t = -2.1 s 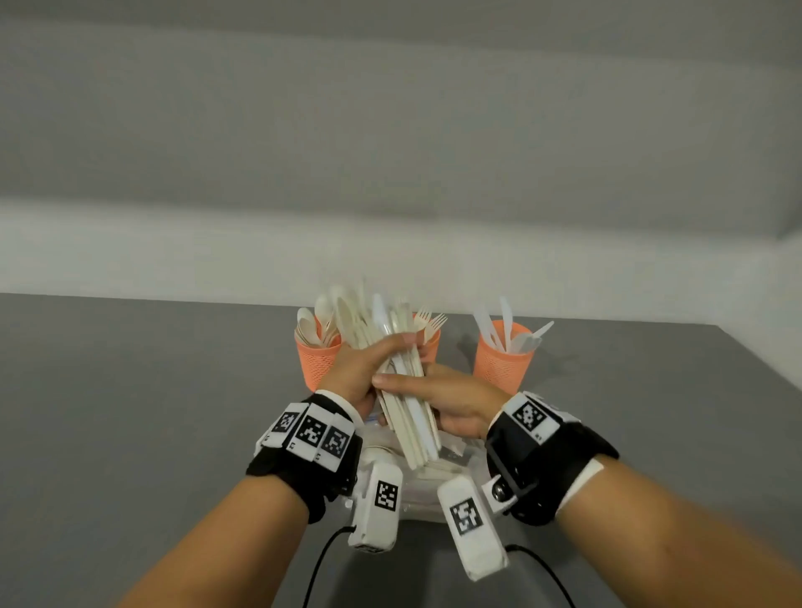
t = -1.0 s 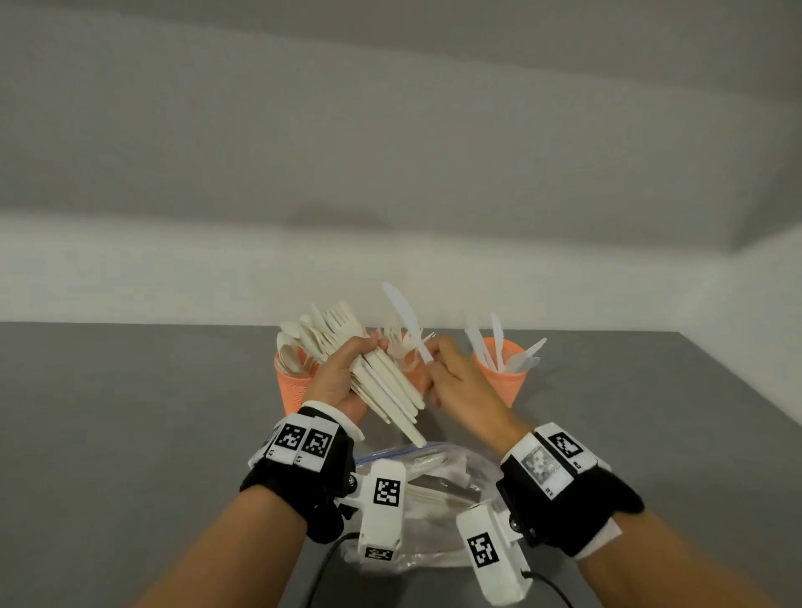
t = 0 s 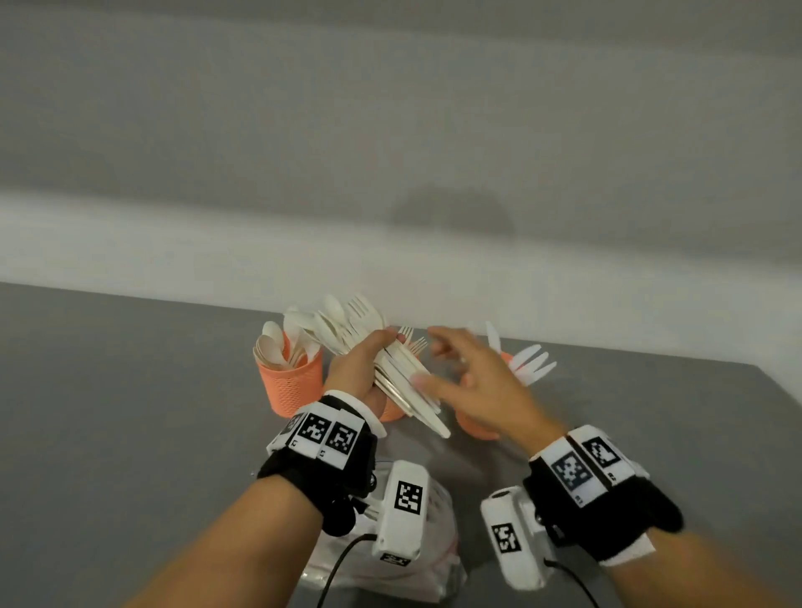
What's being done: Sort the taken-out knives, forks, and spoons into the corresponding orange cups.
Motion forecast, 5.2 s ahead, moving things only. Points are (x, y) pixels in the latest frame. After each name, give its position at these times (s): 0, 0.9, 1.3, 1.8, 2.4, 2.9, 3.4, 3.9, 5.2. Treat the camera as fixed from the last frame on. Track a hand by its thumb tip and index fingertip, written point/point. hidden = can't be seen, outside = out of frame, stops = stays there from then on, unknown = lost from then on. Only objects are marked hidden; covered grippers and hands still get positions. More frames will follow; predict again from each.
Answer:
bundle of cream plastic cutlery: (373, 357) (367, 359) (368, 362) (363, 359) (365, 352) (367, 356) (358, 351) (336, 352) (357, 361)
small bunch of white plastic knives: hidden (370, 334) (372, 333) (396, 329) (446, 338) (515, 351) (503, 348) hidden hidden
cream plastic fork: hidden (392, 328) (388, 327) (404, 345) (424, 366) (451, 399) (419, 440) (419, 440) (410, 357)
left hand: (403, 332)/(405, 336) (386, 358)/(411, 330) (393, 360)/(410, 348) (397, 368)/(415, 377) (401, 353)/(415, 352) (397, 360)/(409, 358) (388, 355)/(399, 354) (369, 360)/(379, 356) (392, 362)/(399, 351)
right hand: (412, 374)/(420, 329) (411, 358)/(402, 381) (378, 365)/(384, 346) (397, 356)/(406, 340) (438, 335)/(430, 346) (504, 322)/(500, 334) (486, 331)/(501, 316) (527, 316)/(515, 302) (412, 361)/(411, 350)

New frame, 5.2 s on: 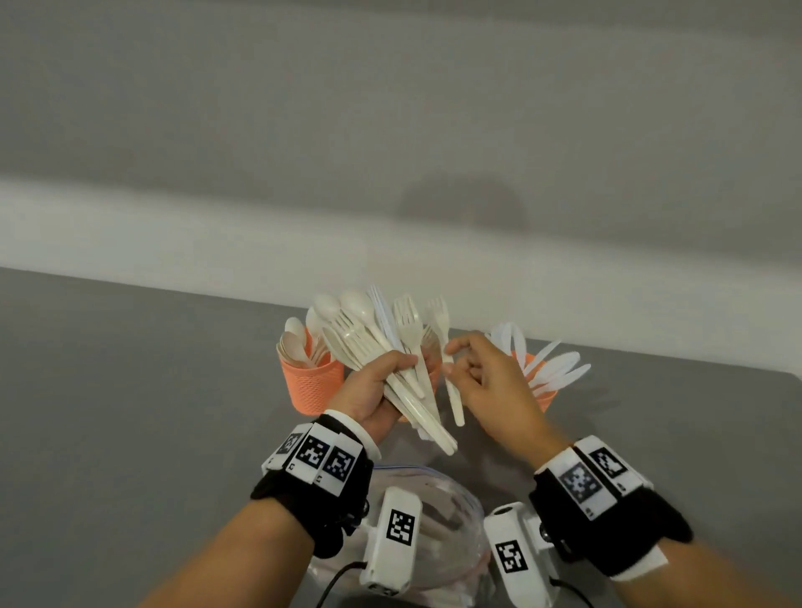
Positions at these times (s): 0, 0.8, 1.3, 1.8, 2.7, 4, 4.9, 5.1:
bundle of cream plastic cutlery: (386, 361) (393, 362) (397, 360) (396, 356) (394, 351) (385, 340) (395, 326) (402, 338)
cream plastic fork: (447, 361) (426, 362) hidden hidden hidden hidden hidden hidden
small bunch of white plastic knives: hidden hidden hidden (411, 327) (426, 331) (540, 289) hidden hidden
left hand: (423, 364)/(428, 351) (425, 368)/(434, 345) (426, 383)/(448, 347) (422, 380)/(443, 349) (419, 351)/(437, 354) (417, 328)/(424, 331) (425, 309)/(438, 320) (444, 324)/(437, 329)
right hand: (443, 363)/(442, 351) (425, 332)/(416, 316) (413, 345)/(415, 336) (412, 342)/(412, 325) (413, 356)/(413, 315) (529, 294)/(519, 292) (394, 388)/(389, 317) (411, 378)/(392, 357)

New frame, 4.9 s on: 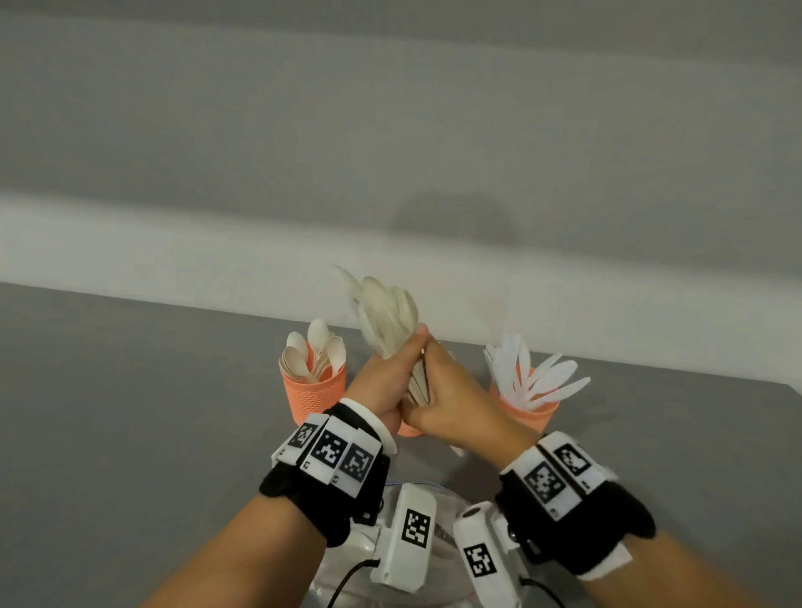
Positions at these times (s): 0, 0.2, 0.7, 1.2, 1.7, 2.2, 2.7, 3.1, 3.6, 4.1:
bundle of cream plastic cutlery: (399, 341) (405, 353) (399, 360) (350, 342) (352, 342) (380, 352) (387, 346) (399, 345) (368, 351) (378, 350)
white plastic knife: hidden hidden hidden (420, 394) (439, 410) (545, 329) hidden hidden hidden hidden
left hand: (428, 324)/(440, 335) (446, 339)/(439, 343) (429, 347)/(441, 357) (374, 319)/(373, 321) (373, 323)/(369, 323) (407, 331)/(403, 338) (422, 337)/(422, 328) (437, 338)/(433, 329) (408, 333)/(408, 346) (404, 334)/(416, 336)
right hand: (397, 403)/(392, 332) (415, 392)/(395, 372) (391, 372)/(377, 415) (428, 410)/(417, 408) (436, 417)/(418, 382) (531, 349)/(521, 346) (407, 368)/(403, 340) (404, 408)/(393, 375) (386, 371)/(409, 354) (391, 365)/(393, 368)

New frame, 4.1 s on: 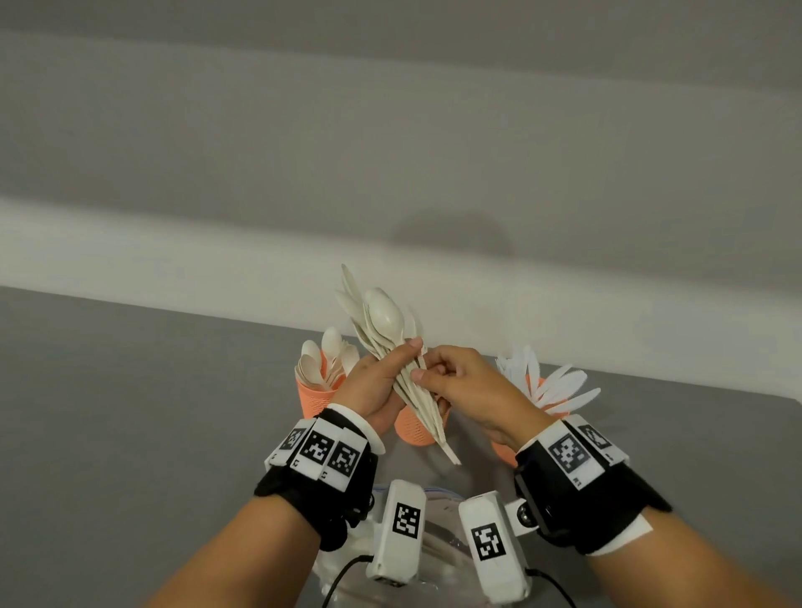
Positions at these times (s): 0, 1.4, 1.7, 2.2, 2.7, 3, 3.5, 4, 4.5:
bundle of cream plastic cutlery: (397, 357) (380, 347) (386, 350) (400, 356) (380, 347) (375, 340) (344, 335) (345, 336) (382, 341)
bunch of cream plastic forks: hidden hidden hidden hidden (457, 346) (441, 363) (431, 382) (456, 376) (418, 359)
left hand: (423, 342)/(434, 344) (415, 346)/(419, 344) (401, 335)/(410, 337) (417, 341)/(435, 343) (406, 335)/(404, 334) (401, 329)/(403, 329) (376, 327)/(371, 329) (359, 317)/(364, 323) (403, 347)/(412, 343)
right hand: (410, 372)/(411, 375) (426, 387)/(420, 355) (438, 378)/(428, 362) (440, 363)/(434, 362) (440, 366)/(449, 370) (416, 393)/(426, 361) (434, 403)/(425, 385) (449, 383)/(441, 397) (394, 394)/(397, 353)

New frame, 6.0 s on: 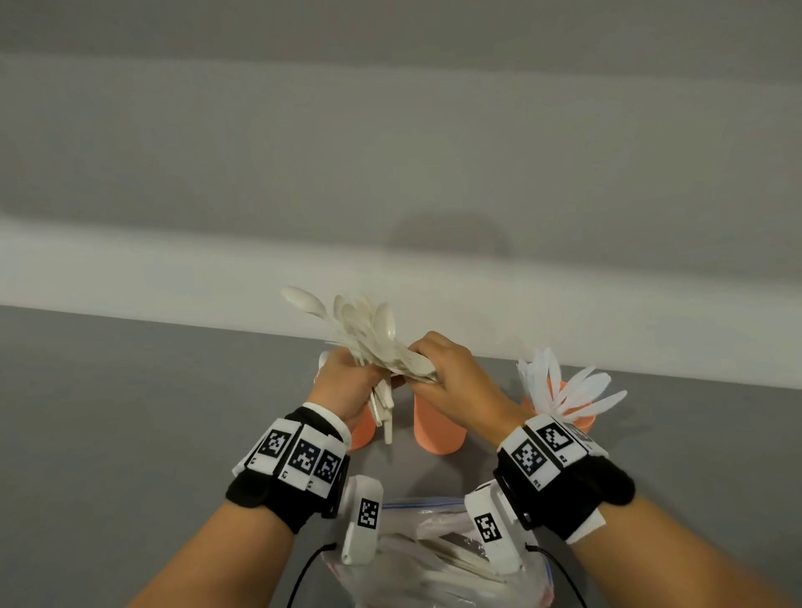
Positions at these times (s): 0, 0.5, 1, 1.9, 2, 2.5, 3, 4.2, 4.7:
bundle of cream plastic cutlery: (363, 345) (366, 347) (367, 340) (351, 349) (349, 351) (356, 331) (352, 342) (341, 351) (381, 302)
bunch of cream plastic forks: (401, 355) (439, 333) (464, 340) (434, 378) (444, 383) stops
left hand: (400, 367)/(406, 352) (394, 343)/(397, 360) (395, 345)/(394, 349) (389, 359)/(386, 363) (387, 363)/(379, 365) (383, 364)/(386, 336) (388, 372)/(384, 347) (385, 363)/(378, 366) (348, 347)/(335, 326)
right hand: (401, 373)/(399, 353) (418, 350)/(411, 348) (437, 335)/(449, 325) (440, 355)/(421, 351) (424, 333)/(409, 334) (354, 340)/(367, 292) (363, 323)/(371, 317) (362, 359)/(379, 321) (375, 289)/(384, 284)

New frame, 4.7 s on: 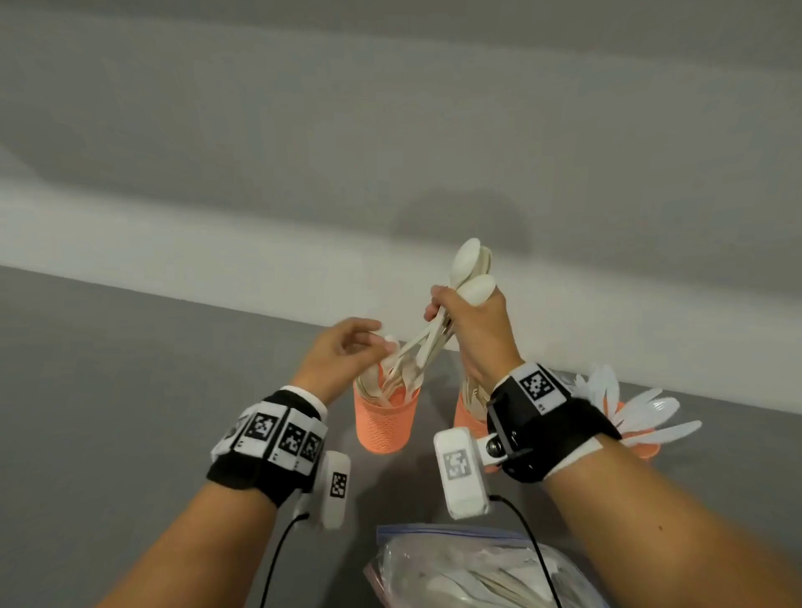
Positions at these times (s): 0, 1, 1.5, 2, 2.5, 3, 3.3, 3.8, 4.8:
bundle of cream plastic cutlery: (451, 307) (387, 362) (401, 389) (401, 389) (401, 389) (401, 389) (401, 389) (401, 389) hidden
clear zip bag of cutlery: (482, 572) (482, 572) (482, 572) outside (478, 589) (458, 591) (463, 607) (424, 564) outside
bundle of white plastic cutlery: hidden hidden hidden hidden hidden (450, 567) (468, 538) (560, 470) (474, 437)
left hand: (400, 350)/(383, 324) (382, 339)/(359, 315) (416, 359)/(410, 333) (425, 580)/(429, 547) (427, 551)/(432, 472) (396, 529)/(404, 537) (401, 517)/(418, 510) (364, 524)/(350, 501) (509, 422)/(513, 418)
right hand: (435, 289)/(442, 284) (399, 343)/(389, 316) (424, 326)/(417, 316) outside/(506, 588) outside/(486, 585) outside/(469, 582) (479, 600)/(479, 571) (531, 449)/(529, 438) (493, 474)/(490, 445)

